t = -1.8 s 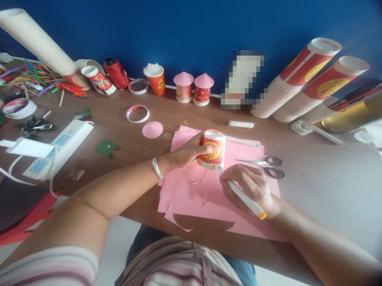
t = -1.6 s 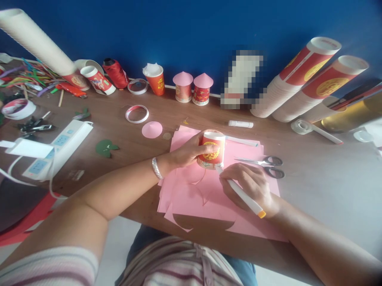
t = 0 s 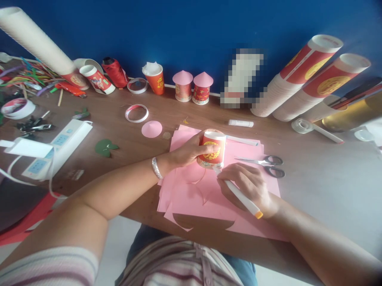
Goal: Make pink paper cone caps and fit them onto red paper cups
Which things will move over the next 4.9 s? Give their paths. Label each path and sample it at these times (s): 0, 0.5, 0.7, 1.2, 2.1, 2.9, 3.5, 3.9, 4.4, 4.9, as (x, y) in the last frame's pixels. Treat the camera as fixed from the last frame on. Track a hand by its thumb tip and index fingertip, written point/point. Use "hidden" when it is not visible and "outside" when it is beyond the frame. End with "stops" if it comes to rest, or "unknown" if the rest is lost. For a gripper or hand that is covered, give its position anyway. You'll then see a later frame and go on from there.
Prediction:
white utility knife with yellow end: (242, 198) (243, 196) (243, 196) (243, 196) (244, 196) (244, 197) (244, 198) (244, 198) (243, 199) (246, 205)
right hand: (223, 174)/(221, 183) (226, 175)/(222, 182) (226, 175)/(223, 183) (226, 174)/(222, 182) (227, 173)/(225, 182) (227, 174)/(224, 184) (229, 175)/(225, 184) (227, 175)/(224, 184) (225, 174)/(222, 184) (227, 180)/(222, 191)

